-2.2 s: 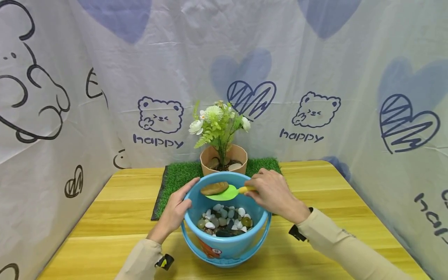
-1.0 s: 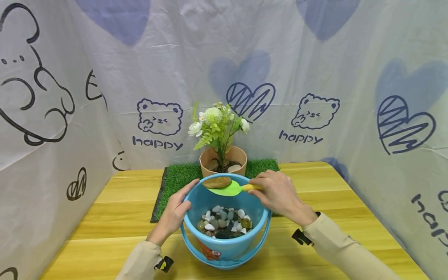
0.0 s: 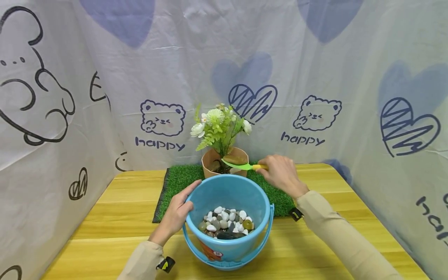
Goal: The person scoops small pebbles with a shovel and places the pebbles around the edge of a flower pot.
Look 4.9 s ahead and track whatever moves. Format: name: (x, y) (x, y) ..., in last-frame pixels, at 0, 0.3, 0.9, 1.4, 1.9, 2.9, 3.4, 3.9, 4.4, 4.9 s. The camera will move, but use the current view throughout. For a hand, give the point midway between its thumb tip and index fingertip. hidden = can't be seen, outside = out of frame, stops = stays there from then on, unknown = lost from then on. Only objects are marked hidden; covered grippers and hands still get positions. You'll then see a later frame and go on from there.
green toy shovel with yellow handle: (249, 167) (246, 163) (247, 163) (247, 165) (246, 170) (245, 191) (245, 208) (248, 223) (248, 219) (246, 211)
large black oval stone: (228, 235) (228, 235) (228, 235) (228, 235) (228, 235) (228, 235) (228, 235) (222, 235) (227, 222) (230, 208)
right hand: (253, 168) (250, 165) (251, 164) (251, 167) (251, 171) (250, 190) (251, 201) (254, 213) (253, 208) (252, 205)

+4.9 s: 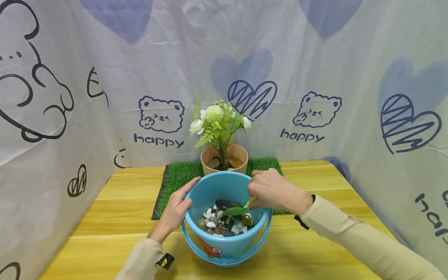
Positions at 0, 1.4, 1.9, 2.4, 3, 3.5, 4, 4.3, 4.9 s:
green toy shovel with yellow handle: (245, 208) (239, 199) (239, 193) (237, 190) (237, 189) (235, 189) (237, 188) (240, 186) (249, 172)
large black oval stone: (229, 205) (225, 195) (221, 193) (217, 191) (216, 190) (213, 188) (215, 185) (218, 183) (228, 168)
right hand: (251, 202) (245, 195) (242, 187) (241, 185) (241, 185) (240, 185) (243, 184) (245, 182) (253, 171)

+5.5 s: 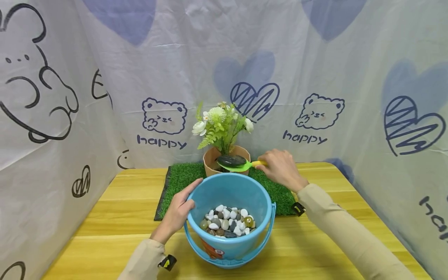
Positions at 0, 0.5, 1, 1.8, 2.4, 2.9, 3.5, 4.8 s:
green toy shovel with yellow handle: (249, 165) (242, 162) (244, 157) (248, 150) (249, 148) (252, 148) (262, 154) (278, 184)
right hand: (253, 165) (245, 158) (245, 154) (250, 148) (251, 145) (256, 149) (266, 158) (281, 189)

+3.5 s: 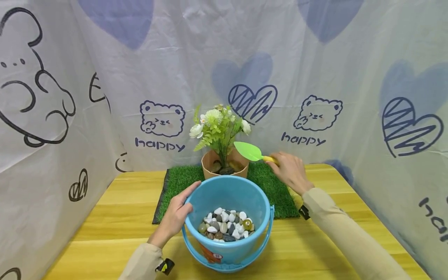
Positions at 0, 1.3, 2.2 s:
green toy shovel with yellow handle: (260, 156) (276, 186) (284, 206)
right hand: (264, 160) (279, 192) (284, 213)

